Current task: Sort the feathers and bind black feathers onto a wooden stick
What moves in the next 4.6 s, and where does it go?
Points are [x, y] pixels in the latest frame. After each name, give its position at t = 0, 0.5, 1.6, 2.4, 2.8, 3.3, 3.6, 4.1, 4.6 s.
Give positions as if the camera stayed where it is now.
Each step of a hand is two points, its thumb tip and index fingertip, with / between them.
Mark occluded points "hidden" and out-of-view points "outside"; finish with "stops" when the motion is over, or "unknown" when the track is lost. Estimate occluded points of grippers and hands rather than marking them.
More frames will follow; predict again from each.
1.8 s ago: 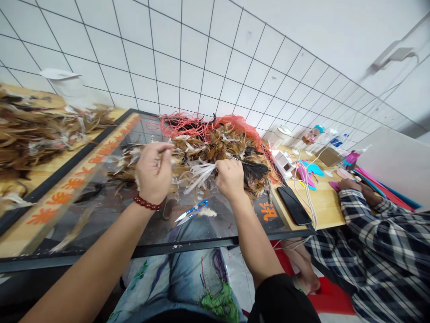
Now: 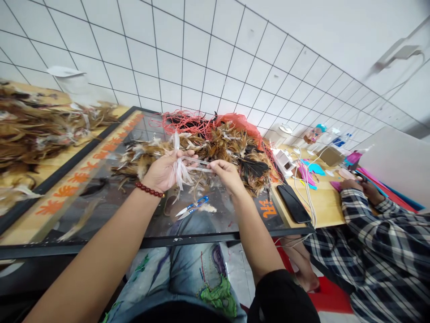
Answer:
bundle of white ribbon strips: [179, 165] [191, 163] [208, 171] [208, 178] [205, 166] [201, 163] stops
left hand: [185, 152]/[180, 156] [189, 162]/[191, 169] [205, 172]/[208, 179] [204, 182]/[204, 188] [203, 167]/[205, 173] [202, 165]/[202, 170] [203, 166]/[201, 170] [200, 169]/[203, 168] [204, 169]/[202, 170]
right hand: [209, 163]/[207, 168] [208, 167]/[207, 172] [210, 167]/[207, 170] [210, 168]/[201, 168] [206, 171]/[204, 172] [200, 173]/[200, 174] [203, 168]/[204, 164] [203, 169]/[202, 171] [202, 169]/[203, 168]

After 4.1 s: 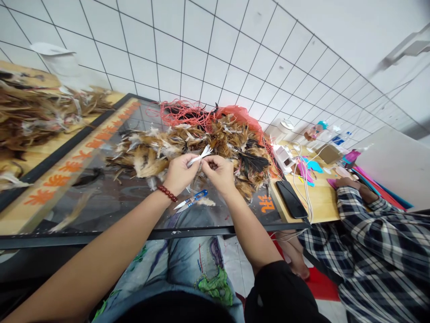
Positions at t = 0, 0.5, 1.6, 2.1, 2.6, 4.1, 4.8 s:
bundle of white ribbon strips: [200, 158] [199, 158] [195, 171] [194, 172] [193, 170] [194, 177] [197, 179]

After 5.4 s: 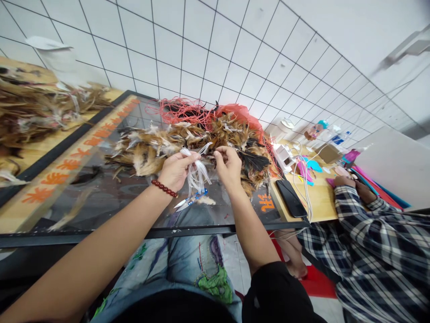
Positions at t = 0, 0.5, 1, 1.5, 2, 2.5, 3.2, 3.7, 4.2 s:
left hand: [202, 156]/[198, 155] [206, 159]/[199, 158] [204, 158]/[200, 157] [211, 163]/[205, 162] [206, 160]/[203, 157] [209, 160]/[203, 162] [204, 157]/[201, 159] [206, 160]/[205, 157] [200, 155]/[199, 154]
right hand: [216, 152]/[215, 151] [208, 154]/[209, 156] [207, 154]/[208, 156] [207, 158]/[205, 159] [204, 154]/[206, 158] [203, 156]/[207, 156] [201, 160]/[202, 162] [208, 153]/[207, 159] [203, 155]/[205, 162]

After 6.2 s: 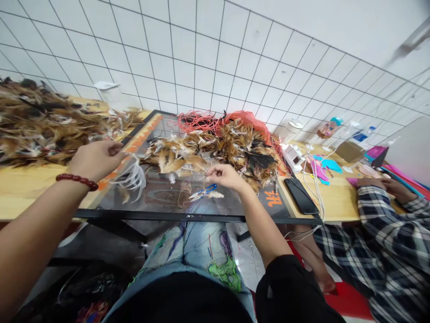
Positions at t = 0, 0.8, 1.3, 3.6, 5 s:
blue-handled scissors: [205, 191] [219, 170] [217, 177] stops
left hand: [132, 155]/[127, 152] [203, 156]/[204, 156] [206, 164]/[209, 165] [209, 172]/[215, 173] [206, 171]/[211, 172]
right hand: [206, 179]/[208, 176] [227, 163]/[225, 165] [223, 164]/[229, 154] [257, 275]/[263, 277] unknown

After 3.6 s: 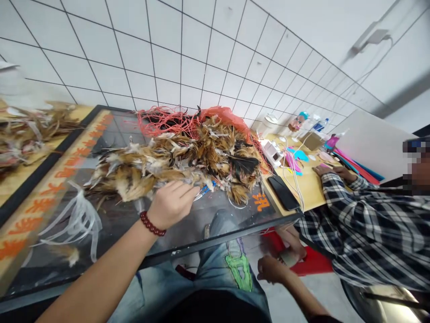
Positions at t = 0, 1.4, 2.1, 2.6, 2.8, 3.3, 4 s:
wooden stick: hidden hidden [267, 176] [267, 176] [267, 176] [267, 180] [315, 167]
left hand: [192, 193]/[200, 192] [188, 191]/[193, 190] [188, 190]/[192, 187] [190, 191]/[191, 187] [189, 191]/[192, 188] [189, 190]/[191, 187] [187, 184]/[188, 181]

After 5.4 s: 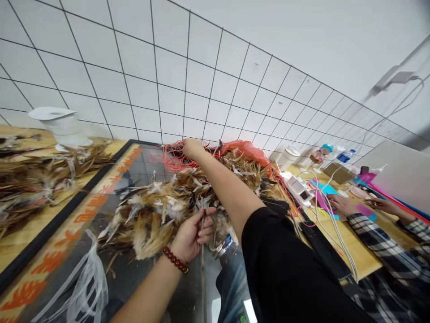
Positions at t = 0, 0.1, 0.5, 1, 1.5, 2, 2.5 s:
wooden stick: [203, 262] [204, 258] [204, 246] [205, 246] [208, 267] [206, 271] [204, 276]
tangle of red strings: [180, 158] [181, 158] [179, 161] [180, 163] [187, 169] [185, 169] [193, 161]
single red string: hidden hidden hidden hidden hidden [209, 163] [247, 98]
left hand: [204, 209]/[214, 211] [204, 210]/[214, 212] [205, 209]/[215, 211] [208, 210]/[218, 212] [212, 209]/[221, 212] [213, 210]/[221, 213] [215, 209]/[221, 210]
right hand: [186, 149]/[184, 148] [184, 150]/[186, 145] [184, 154]/[185, 155] [199, 159]/[197, 155] [215, 165]/[204, 149] [214, 167]/[212, 163] outside/[331, 22]

